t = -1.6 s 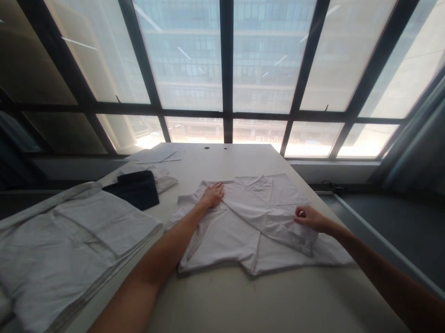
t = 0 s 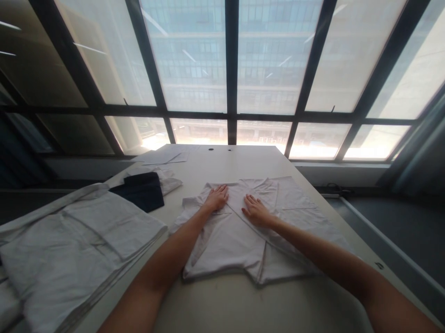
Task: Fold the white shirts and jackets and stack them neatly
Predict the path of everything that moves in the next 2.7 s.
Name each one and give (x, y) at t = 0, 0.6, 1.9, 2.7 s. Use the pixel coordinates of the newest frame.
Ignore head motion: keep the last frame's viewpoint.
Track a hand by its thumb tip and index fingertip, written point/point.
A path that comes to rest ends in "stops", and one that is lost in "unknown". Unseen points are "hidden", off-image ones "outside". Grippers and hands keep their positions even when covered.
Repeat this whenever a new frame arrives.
left hand: (228, 195)/(229, 188) (229, 195)/(229, 188) (228, 195)/(229, 188) (241, 190)/(240, 182)
right hand: (242, 208)/(243, 197) (272, 207)/(272, 197) (251, 218)/(248, 207) unknown

